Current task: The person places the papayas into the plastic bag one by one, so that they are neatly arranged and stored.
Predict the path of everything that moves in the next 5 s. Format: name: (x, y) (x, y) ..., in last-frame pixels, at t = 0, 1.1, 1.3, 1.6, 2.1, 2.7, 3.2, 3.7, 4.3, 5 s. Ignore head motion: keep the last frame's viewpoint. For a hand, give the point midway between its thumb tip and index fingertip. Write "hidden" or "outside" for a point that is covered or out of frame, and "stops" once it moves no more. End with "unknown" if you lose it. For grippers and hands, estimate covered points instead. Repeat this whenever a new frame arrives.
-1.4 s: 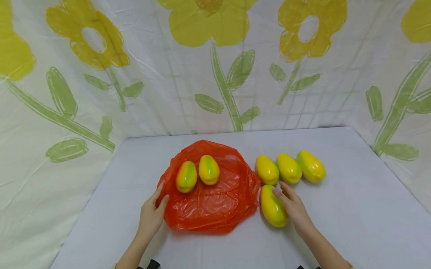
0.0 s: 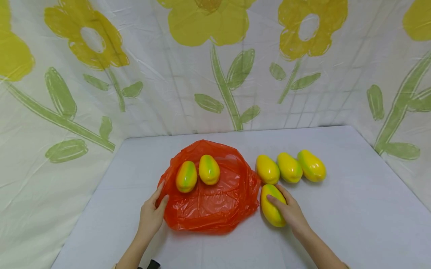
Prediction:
yellow-green papaya: (274, 206) (273, 208) (273, 209) (273, 210) (274, 209) (273, 207) (271, 205) (263, 200) (253, 193) (244, 182)
right hand: (269, 190) (268, 191) (268, 192) (268, 192) (268, 192) (267, 190) (265, 188) (258, 184) (248, 176) (240, 167)

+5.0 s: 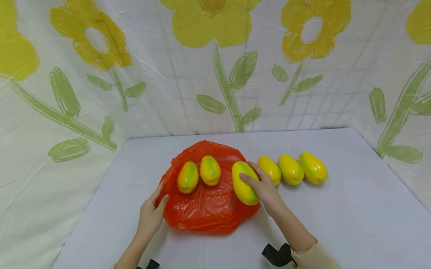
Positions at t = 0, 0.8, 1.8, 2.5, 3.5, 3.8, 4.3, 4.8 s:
yellow-green papaya: (246, 183) (239, 176) (234, 172) stops
right hand: (242, 168) (235, 162) (230, 158) stops

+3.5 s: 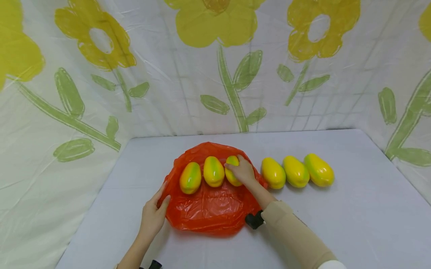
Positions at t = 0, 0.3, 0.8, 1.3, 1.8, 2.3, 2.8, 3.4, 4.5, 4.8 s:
right hand: (229, 159) (228, 159) (230, 159) (230, 159) (231, 162) (232, 165) (231, 169) (236, 169) (269, 162) (278, 161)

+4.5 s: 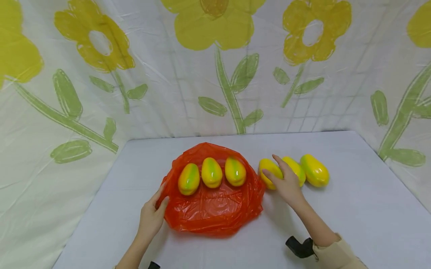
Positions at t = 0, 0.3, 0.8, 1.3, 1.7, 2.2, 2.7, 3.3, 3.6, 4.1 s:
right hand: (266, 162) (275, 161) (285, 162) (302, 160) (313, 157) (319, 158) (315, 159) unknown

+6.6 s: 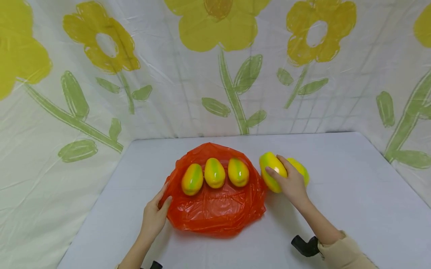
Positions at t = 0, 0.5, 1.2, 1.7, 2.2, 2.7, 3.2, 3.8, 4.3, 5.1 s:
yellow-green papaya: (273, 173) (254, 181) (235, 191) (216, 199) (201, 205) (195, 206) (193, 211) stops
right hand: (270, 162) (248, 170) (229, 180) (212, 185) (197, 192) (194, 192) (191, 198) stops

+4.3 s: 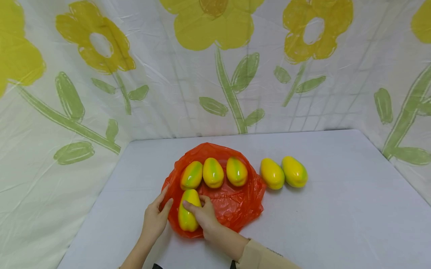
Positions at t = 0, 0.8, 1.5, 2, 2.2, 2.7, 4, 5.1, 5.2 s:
right hand: (188, 198) (188, 197) (198, 197) (209, 195) (214, 192) (230, 185) (290, 156) (294, 158) (293, 159)

